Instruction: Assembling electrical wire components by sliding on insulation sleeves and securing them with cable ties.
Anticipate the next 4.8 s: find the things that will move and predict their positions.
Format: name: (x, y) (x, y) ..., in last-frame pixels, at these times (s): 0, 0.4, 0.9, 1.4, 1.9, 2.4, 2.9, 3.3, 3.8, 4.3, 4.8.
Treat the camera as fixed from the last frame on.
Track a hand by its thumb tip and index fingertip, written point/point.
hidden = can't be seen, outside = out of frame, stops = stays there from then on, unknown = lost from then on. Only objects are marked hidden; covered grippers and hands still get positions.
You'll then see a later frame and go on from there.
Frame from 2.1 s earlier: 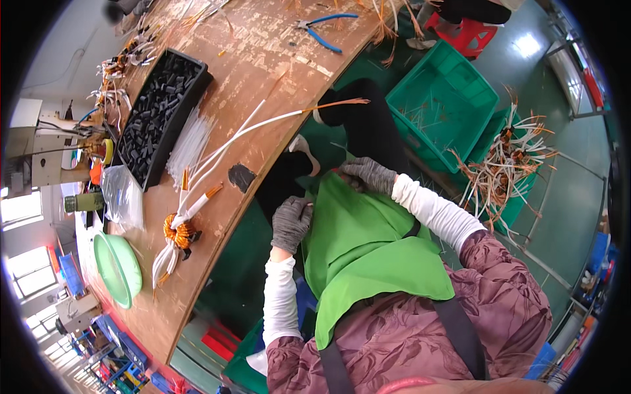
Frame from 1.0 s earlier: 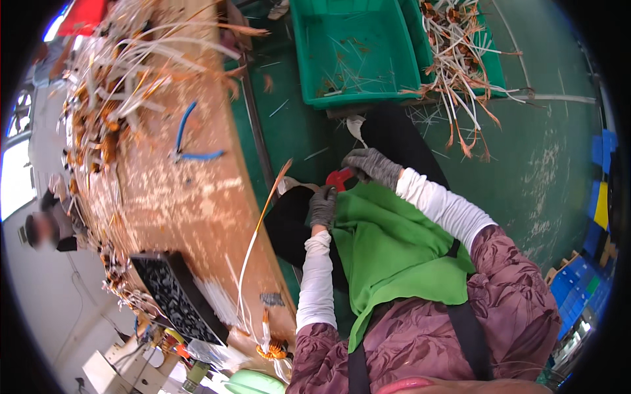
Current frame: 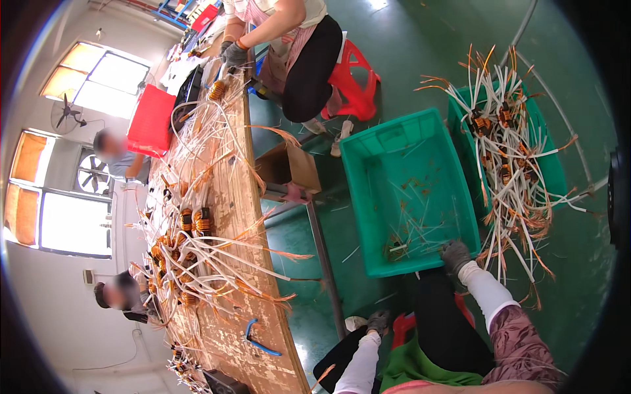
left hand: (390, 313)/(389, 312) (403, 307)/(400, 308) (404, 307)/(404, 308) (407, 304)/(408, 307) (407, 305)/(404, 305) (406, 301)/(403, 301) (388, 325)/(385, 327) (445, 320)/(441, 320) (374, 317)/(371, 318) (395, 332)/(391, 328) (369, 315)/(361, 315)
right hand: (449, 257)/(447, 252) (450, 256)/(451, 251) (452, 259)/(450, 252) (454, 263)/(455, 252) (453, 263)/(453, 252) (453, 262)/(453, 252) (444, 259)/(439, 248) (442, 266)/(443, 259) (438, 264)/(438, 254) (456, 265)/(456, 257) (465, 270)/(460, 259)

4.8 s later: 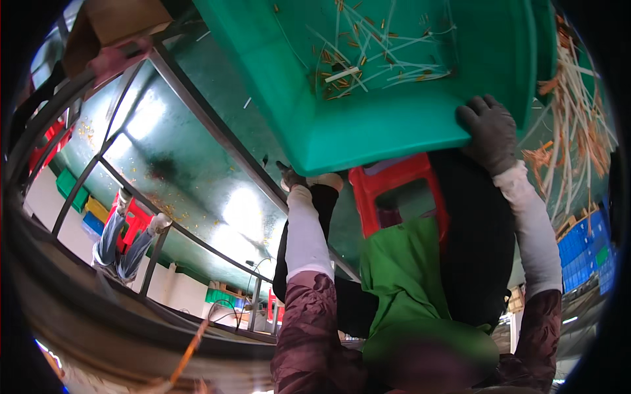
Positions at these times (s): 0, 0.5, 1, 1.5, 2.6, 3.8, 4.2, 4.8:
left hand: (304, 163)/(293, 163) (300, 168)/(295, 170) (356, 183)/(350, 182) (397, 266)/(396, 251) (334, 349)/(331, 343) (299, 343)/(298, 338) (294, 361)/(293, 353) (289, 341)/(278, 339)
right hand: (474, 136)/(470, 115) (474, 132)/(473, 107) (474, 139)/(469, 115) (457, 195)/(447, 155) (360, 338)/(359, 327) (355, 330)/(360, 324) (353, 319)/(360, 316) (331, 337)/(334, 330)

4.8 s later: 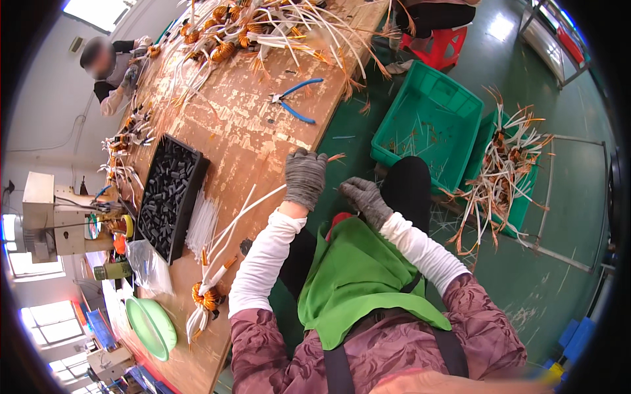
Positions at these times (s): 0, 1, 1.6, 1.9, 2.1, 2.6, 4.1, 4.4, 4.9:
black insulation sleeve: hidden hidden hidden hidden hidden hidden (339, 146) (330, 147) (306, 158)
left hand: (322, 165)/(324, 155) (346, 154)/(347, 154) (341, 146)/(343, 150) (342, 146)/(344, 150) (342, 146)/(345, 149) (344, 146)/(343, 150) (326, 151)/(329, 152) (320, 155)/(325, 148) (279, 186)/(281, 165)
right hand: (344, 187)/(343, 191) (367, 149)/(365, 143) (374, 128)/(365, 131) (366, 130)/(358, 134) (365, 132)/(356, 133) (355, 140)/(348, 136) (340, 153)/(332, 140) (332, 153)/(327, 148) (306, 160)/(305, 157)

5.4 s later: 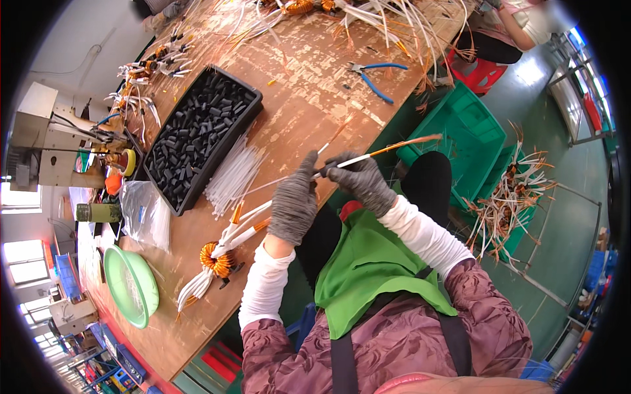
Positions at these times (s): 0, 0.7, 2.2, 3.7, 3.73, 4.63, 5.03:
black insulation sleeve: (327, 168) (283, 130) stops
black insulation sleeve: hidden hidden hidden (364, 136) (363, 135) (287, 187) (288, 188)
left hand: (310, 182)/(314, 154) (317, 163)/(316, 144) (359, 138)/(360, 143) (350, 155)/(351, 139) (346, 159)/(347, 140) (215, 225)/(204, 206) (220, 205)/(217, 195)
right hand: (334, 168)/(330, 162) (389, 151)/(377, 138) (395, 119)/(384, 108) (374, 133)/(365, 127) (375, 132)/(365, 126) (298, 185)/(292, 187) (321, 190)/(315, 190)

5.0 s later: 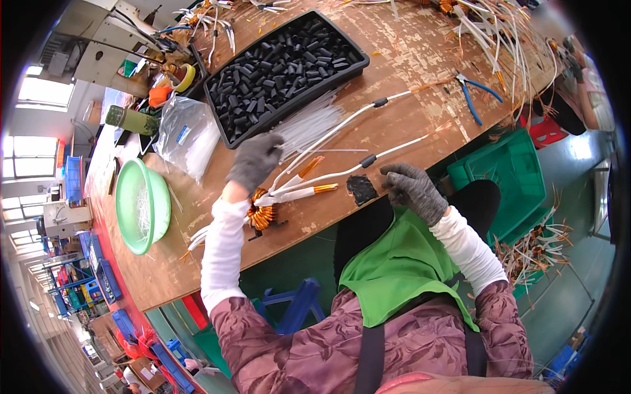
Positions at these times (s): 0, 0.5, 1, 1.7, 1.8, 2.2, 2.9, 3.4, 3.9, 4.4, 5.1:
black insulation sleeve: (368, 161) (368, 161) (368, 161) (368, 161) (368, 161) (368, 161) (369, 166) (371, 168) (372, 166) (374, 172) (376, 183)
small bunch of white cable ties: hidden (305, 106) (304, 93) (386, 149) (402, 157) (385, 177) (373, 172) (381, 172) (383, 178) (381, 189) (382, 204)
white cable tie: hidden hidden hidden (342, 105) (369, 132) (350, 152) (348, 140) (368, 192) (357, 175) (363, 178) (363, 187)
left hand: (280, 152)/(280, 140) (294, 129)/(288, 126) (302, 114)/(305, 113) (360, 142)/(360, 134) (377, 157)/(375, 149) (335, 152)/(335, 147) (355, 152)/(352, 151) (359, 186)/(365, 182) (346, 173)/(346, 165) (362, 193)/(369, 184) (360, 208)/(370, 195)
right hand: (395, 174)/(385, 172) (399, 173)/(390, 174) (300, 98)/(296, 102) (377, 151)/(370, 162) (393, 170)/(387, 175) (376, 180)/(371, 174) (363, 174)/(357, 181) (369, 176)/(362, 181) (369, 178)/(359, 187) (368, 201)/(364, 190) (364, 214)/(359, 203)

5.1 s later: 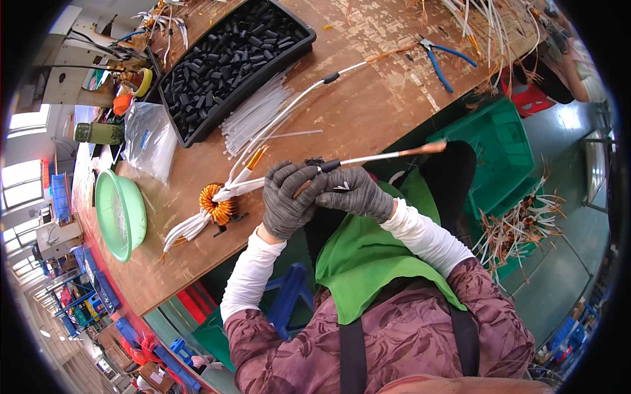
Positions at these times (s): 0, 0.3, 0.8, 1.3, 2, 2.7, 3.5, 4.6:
copper coil with white wire leads: (218, 201) (218, 200) (218, 199) (220, 200) (220, 202) (247, 190) (222, 205) (222, 205)
black insulation sleeve: (330, 165) (331, 166) (333, 174) (325, 159) (325, 153) (325, 160) hidden (326, 161)
small bunch of white cable ties: (342, 186) (342, 186) (342, 241) (353, 155) (347, 151) (348, 142) (360, 161) (354, 155)
white cable tie: (319, 170) (321, 171) (318, 202) (321, 201) (337, 193) stops
white cable tie: hidden hidden hidden hidden hidden hidden (337, 163) (326, 128)
left hand: (320, 192)/(327, 178) (318, 194)/(326, 183) (316, 181)/(322, 168) (307, 169)/(310, 163) (318, 176)/(311, 152) (206, 173)/(217, 160) (340, 166)/(338, 166) (327, 117)/(328, 121)
right hand: (323, 199)/(317, 188) (323, 206)/(316, 193) (318, 239)/(332, 236) (335, 157)/(328, 152) (352, 164)/(334, 166) (352, 153)/(339, 158) (362, 178)/(347, 175) (350, 165)/(344, 176)

